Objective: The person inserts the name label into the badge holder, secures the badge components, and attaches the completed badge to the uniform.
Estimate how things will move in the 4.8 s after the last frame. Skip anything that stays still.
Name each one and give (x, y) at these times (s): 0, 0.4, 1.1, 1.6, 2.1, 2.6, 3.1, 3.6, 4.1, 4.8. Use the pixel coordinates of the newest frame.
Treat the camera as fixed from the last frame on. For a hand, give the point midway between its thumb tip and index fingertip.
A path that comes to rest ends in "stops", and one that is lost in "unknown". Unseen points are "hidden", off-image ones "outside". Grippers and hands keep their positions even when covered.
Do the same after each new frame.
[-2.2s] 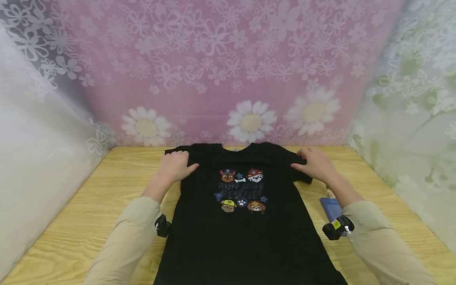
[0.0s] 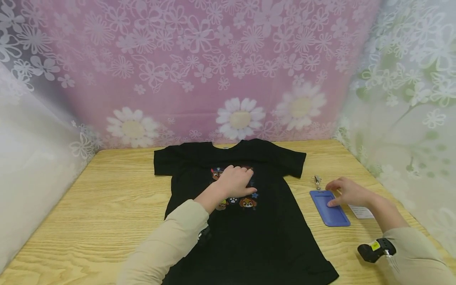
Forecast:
blue badge holder: (330, 208) (330, 208) (335, 212) (334, 208) (332, 204) (324, 194) (315, 187) (296, 181) (276, 179) (257, 173)
left hand: (259, 182) (264, 187) (277, 189) (292, 185) (304, 181) (313, 175) (307, 168) (293, 161) (275, 158) (255, 154)
right hand: (329, 197) (330, 198) (332, 200) (333, 192) (334, 185) (328, 176) (320, 169) (304, 163) (286, 160) (266, 156)

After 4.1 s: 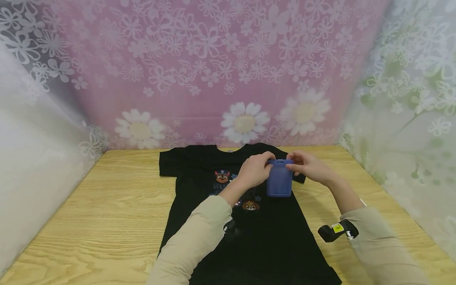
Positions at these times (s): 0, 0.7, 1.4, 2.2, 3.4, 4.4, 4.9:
blue badge holder: (280, 178) (260, 174) (243, 174) (234, 176) stops
left hand: (279, 161) (259, 157) (243, 162) (234, 164) (236, 158) stops
right hand: (290, 164) (270, 159) (253, 161) (242, 163) (242, 159) (239, 159) (239, 159)

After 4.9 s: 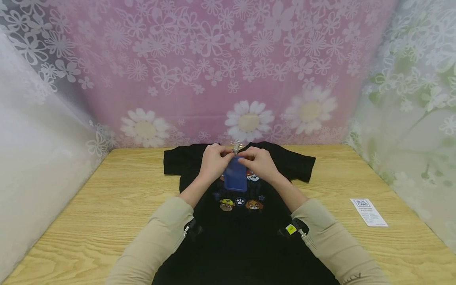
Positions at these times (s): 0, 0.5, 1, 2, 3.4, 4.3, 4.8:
left hand: (239, 154) (243, 154) (241, 155) (241, 157) (241, 161) stops

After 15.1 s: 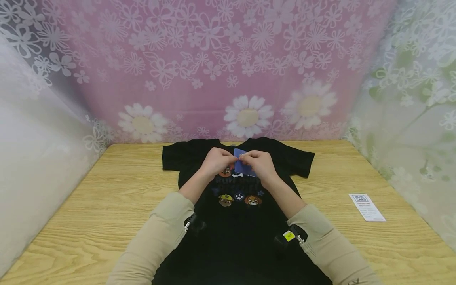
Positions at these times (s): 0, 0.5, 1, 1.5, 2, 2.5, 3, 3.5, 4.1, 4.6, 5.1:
blue badge holder: (243, 162) (246, 161) (249, 163) (250, 164) (250, 162) (263, 161) (279, 166) (290, 172) (292, 175) (287, 181) (281, 185)
metal badge clip: (238, 158) (236, 156) (235, 158) (231, 164) (229, 167) (230, 172) (238, 184) (248, 201) (266, 226) (272, 228) (267, 226)
left hand: (242, 161) (239, 159) (239, 161) (235, 166) (235, 166) (240, 170) (252, 178) (263, 196) (277, 223) (279, 225) (261, 189)
right hand: (246, 158) (255, 152) (264, 162) (267, 160) (267, 157) (279, 156) (295, 161) (306, 168) (310, 171) (303, 175) (296, 175)

